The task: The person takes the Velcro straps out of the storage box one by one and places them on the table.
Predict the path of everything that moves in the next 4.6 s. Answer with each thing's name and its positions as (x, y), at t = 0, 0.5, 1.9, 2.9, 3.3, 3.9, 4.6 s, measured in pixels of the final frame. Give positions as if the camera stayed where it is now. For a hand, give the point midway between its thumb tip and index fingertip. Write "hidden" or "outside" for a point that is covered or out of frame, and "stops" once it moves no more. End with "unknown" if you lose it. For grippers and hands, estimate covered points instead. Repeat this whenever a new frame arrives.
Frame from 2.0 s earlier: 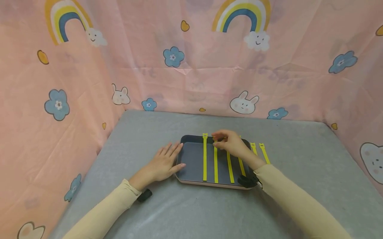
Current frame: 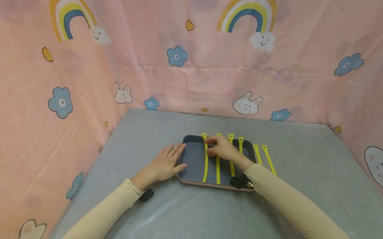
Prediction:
yellow Velcro strap: (206, 158) (208, 155) (251, 142) (283, 162) (281, 166) stops
right hand: (210, 146) (210, 142) (253, 128) (281, 148) (278, 154) (278, 156) (278, 157)

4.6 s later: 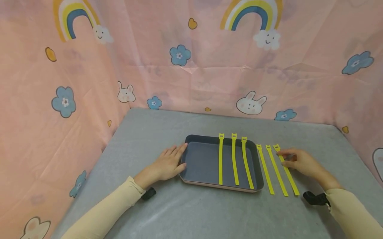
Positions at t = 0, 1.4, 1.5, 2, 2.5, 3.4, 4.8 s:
yellow Velcro strap: (220, 159) (220, 159) (220, 159) (220, 159) (220, 159) (221, 159) (227, 149)
right hand: (282, 158) (261, 139) (257, 138) (240, 140) (231, 141) (225, 147) (230, 136)

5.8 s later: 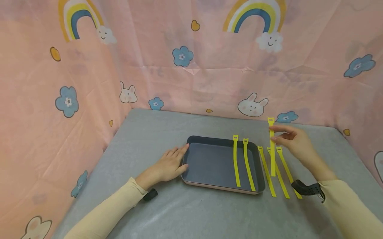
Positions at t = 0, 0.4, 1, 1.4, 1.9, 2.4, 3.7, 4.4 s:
yellow Velcro strap: (272, 147) (287, 153) (300, 164) (301, 169) stops
right hand: (274, 133) (288, 139) (298, 150) (297, 157) (294, 160) (294, 162) (270, 144) (247, 145)

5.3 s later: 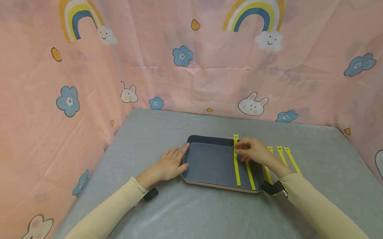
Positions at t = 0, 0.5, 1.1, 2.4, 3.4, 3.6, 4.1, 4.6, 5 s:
yellow Velcro strap: (236, 160) (236, 160) (234, 159) (253, 150) (279, 149) (283, 150) (294, 151) (301, 153) (309, 157)
right hand: (239, 149) (238, 151) (239, 149) (253, 138) (280, 138) (284, 138) (295, 139) (301, 142) (307, 145)

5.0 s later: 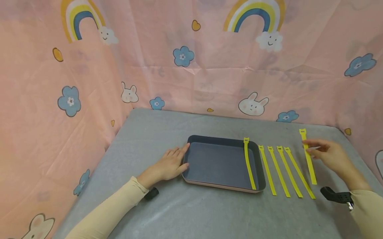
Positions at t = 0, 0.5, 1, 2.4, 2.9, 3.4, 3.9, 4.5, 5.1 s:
yellow Velcro strap: (309, 157) (309, 165) (308, 170) (309, 173) (308, 168) stops
right hand: (307, 145) (306, 154) (305, 160) (300, 157) (280, 150) (264, 151) (254, 150) (251, 147) (252, 144)

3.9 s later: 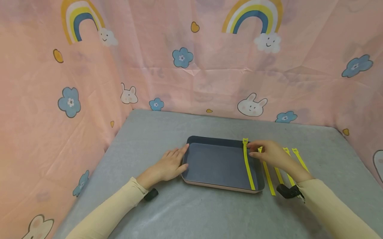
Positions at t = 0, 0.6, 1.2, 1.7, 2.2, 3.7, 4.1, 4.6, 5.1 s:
yellow Velcro strap: (247, 164) (247, 164) (247, 164) (247, 164) (247, 164) (247, 165) (247, 164) (251, 161) (264, 145)
right hand: (253, 150) (250, 148) (251, 144) (251, 148) (251, 148) (248, 153) (249, 152) (253, 146) (270, 133)

